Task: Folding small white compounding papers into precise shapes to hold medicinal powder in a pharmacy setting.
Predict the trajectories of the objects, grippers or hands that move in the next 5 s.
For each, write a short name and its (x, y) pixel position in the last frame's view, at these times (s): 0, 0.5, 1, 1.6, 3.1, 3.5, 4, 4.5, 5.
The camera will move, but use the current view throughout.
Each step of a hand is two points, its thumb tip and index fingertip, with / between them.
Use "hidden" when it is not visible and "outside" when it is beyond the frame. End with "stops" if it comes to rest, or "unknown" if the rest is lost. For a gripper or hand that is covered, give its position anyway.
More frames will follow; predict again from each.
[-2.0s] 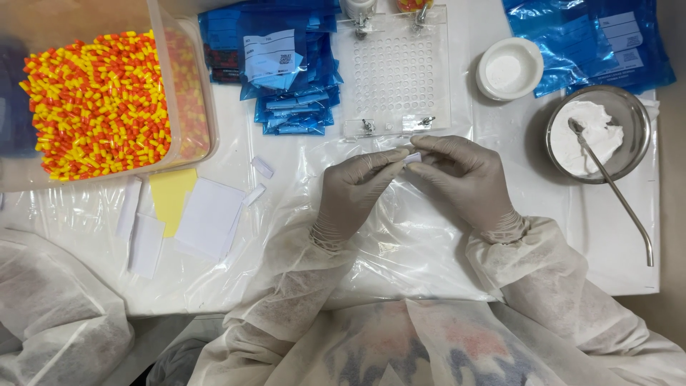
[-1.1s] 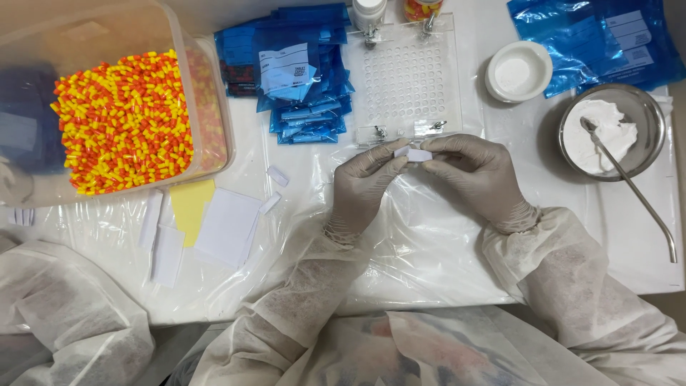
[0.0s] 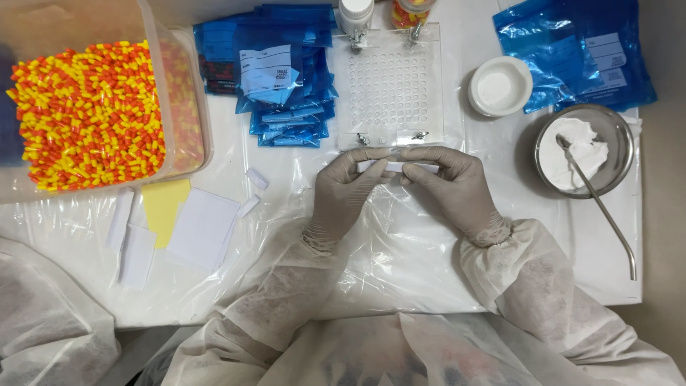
small folded white paper packet: (397, 167) (393, 170) (382, 176) (375, 168) (383, 168) (389, 170) (388, 172) (387, 170) (393, 170)
left hand: (385, 162)/(385, 149) (374, 162)/(386, 146) (365, 163)/(383, 144) (375, 160)/(378, 145) (378, 171)/(379, 146) (387, 179)/(385, 155) (385, 178)/(382, 149) (378, 170)/(385, 151) (382, 173)/(385, 158)
right hand: (400, 169)/(398, 151) (411, 170)/(393, 158) (403, 185)/(388, 179) (393, 179)/(379, 169) (400, 166)/(385, 156) (403, 166)/(395, 161) (397, 171)/(383, 145) (395, 170)/(387, 139) (392, 176)/(392, 161)

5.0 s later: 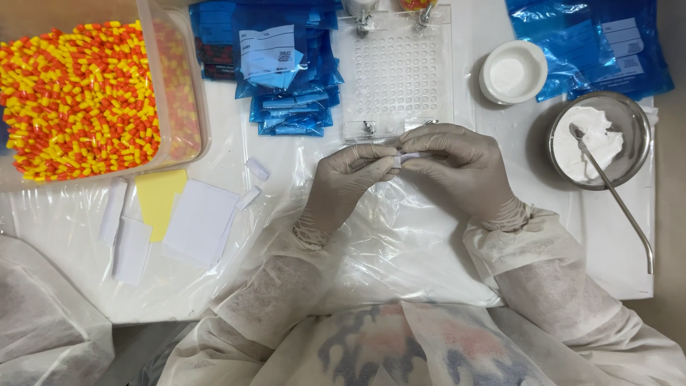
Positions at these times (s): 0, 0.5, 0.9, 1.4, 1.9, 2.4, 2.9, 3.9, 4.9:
left hand: (392, 162)/(394, 147) (395, 170)/(396, 163) (397, 171)/(398, 162) (392, 167)/(397, 152) (397, 162)/(396, 148) (398, 165)/(393, 152) (401, 166)/(396, 155) (400, 166)/(398, 147) (389, 161)/(389, 146)
right hand: (403, 165)/(403, 148) (398, 177)/(397, 158) (397, 184)/(399, 141) (393, 175)/(391, 149) (405, 156)/(402, 152) (411, 146)/(404, 158) (405, 149)/(404, 160) (399, 173)/(399, 158) (402, 168)/(396, 159)

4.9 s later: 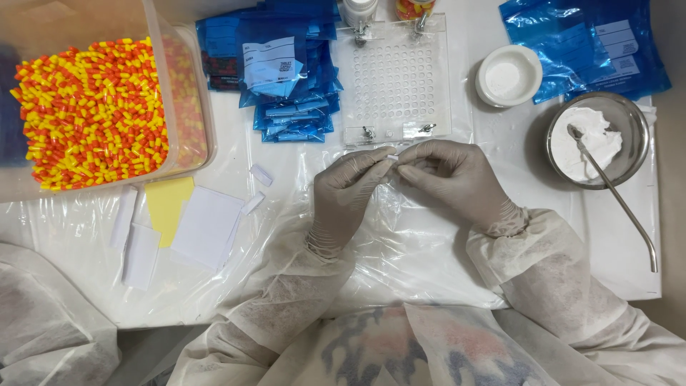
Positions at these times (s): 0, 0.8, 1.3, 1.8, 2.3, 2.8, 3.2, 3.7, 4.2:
small folded white paper packet: (393, 158) (388, 166) (397, 162) (398, 171) (402, 171) (397, 172) (399, 170) (398, 166) (400, 171)
left hand: (387, 164)/(387, 149) (397, 172)/(390, 157) (393, 167)/(392, 157) (395, 171)/(394, 162) (399, 170)/(401, 161) (398, 173)/(400, 163) (397, 170)/(397, 159) (395, 169)/(391, 155) (399, 178)/(395, 166)
right hand: (399, 170)/(394, 162) (402, 170)/(399, 165) (397, 169)/(395, 164) (396, 164)/(400, 171) (401, 153)/(406, 171) (396, 165)/(401, 169) (397, 165)/(397, 169) (406, 164)/(398, 164) (402, 175)/(401, 163)

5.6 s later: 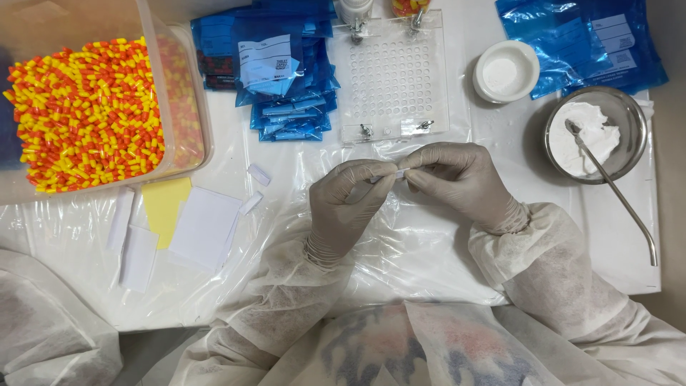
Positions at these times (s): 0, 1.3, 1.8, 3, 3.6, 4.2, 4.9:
small folded white paper packet: (391, 175) (393, 177) (392, 178) (452, 282) (415, 229) (327, 186) (271, 159)
left hand: (396, 175)/(392, 165) (402, 175)/(397, 167) (399, 176)/(396, 168) (456, 296)/(442, 285) (405, 234)/(390, 224) (282, 169)/(281, 160) (230, 201)/(203, 190)
right hand: (404, 174)/(397, 166) (406, 166)/(401, 173) (402, 170)/(397, 170) (405, 163)/(390, 170) (403, 165)/(388, 171) (396, 170)/(385, 183) (392, 175)/(383, 187)

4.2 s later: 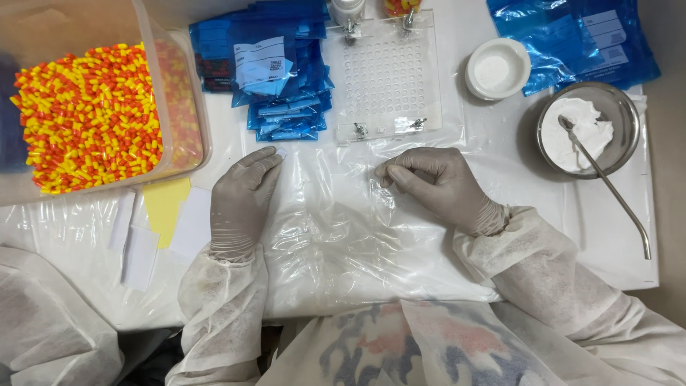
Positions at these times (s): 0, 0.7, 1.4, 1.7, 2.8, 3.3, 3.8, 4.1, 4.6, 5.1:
small folded white paper packet: (315, 182) (263, 159) stops
white compounding paper sheet: (195, 223) (195, 223) (200, 225) (312, 225) (371, 187) (377, 180) (377, 183) (371, 180) (360, 183) (366, 181)
left hand: (278, 167)/(278, 159) (229, 200)/(202, 189) (202, 208)/(188, 196) (294, 189)/(313, 170) (377, 173)/(371, 138) (375, 169)/(375, 154) (369, 167)/(376, 156) (357, 170)/(362, 148) (361, 158)/(362, 149) (370, 165)/(370, 147)
right hand: (388, 166)/(377, 179) (384, 171)/(375, 183) (381, 179)/(373, 189) (373, 208)/(366, 156) (377, 175)/(378, 160) (382, 168)/(387, 160) (388, 165)/(385, 157) (392, 161)/(386, 157) (386, 175)/(376, 156) (387, 165)/(382, 155)

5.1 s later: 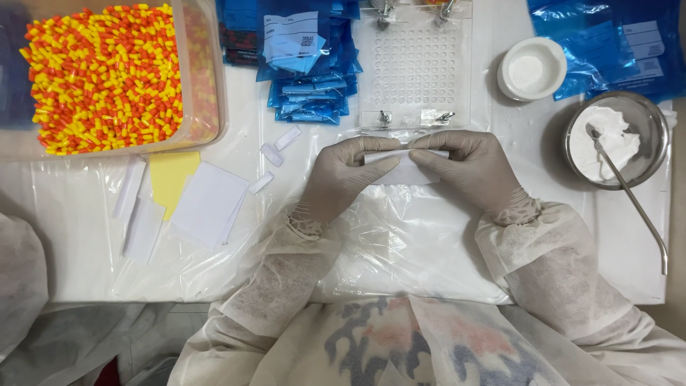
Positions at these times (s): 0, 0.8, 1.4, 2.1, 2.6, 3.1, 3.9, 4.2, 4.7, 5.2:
white compounding paper sheet: (405, 167) (404, 168) (405, 170) (408, 171) (400, 171) (407, 164) (425, 159) (433, 159) (435, 170) (426, 171)
left hand: (399, 153)/(399, 135) (387, 160)/(393, 148) (399, 148)/(404, 141) (403, 152)/(403, 145) (381, 154)/(390, 148) (394, 142)/(406, 130) (399, 147)/(403, 138) (403, 161)/(411, 141) (408, 165)/(415, 146) (426, 152)/(430, 144)
right hand: (414, 155)/(410, 145) (414, 147)/(412, 143) (410, 153)/(408, 147) (404, 159)/(406, 153) (423, 149)/(423, 145) (412, 151)/(408, 145) (431, 149)/(427, 136) (452, 150)/(445, 130) (455, 159)/(449, 145) (435, 160)/(436, 154)

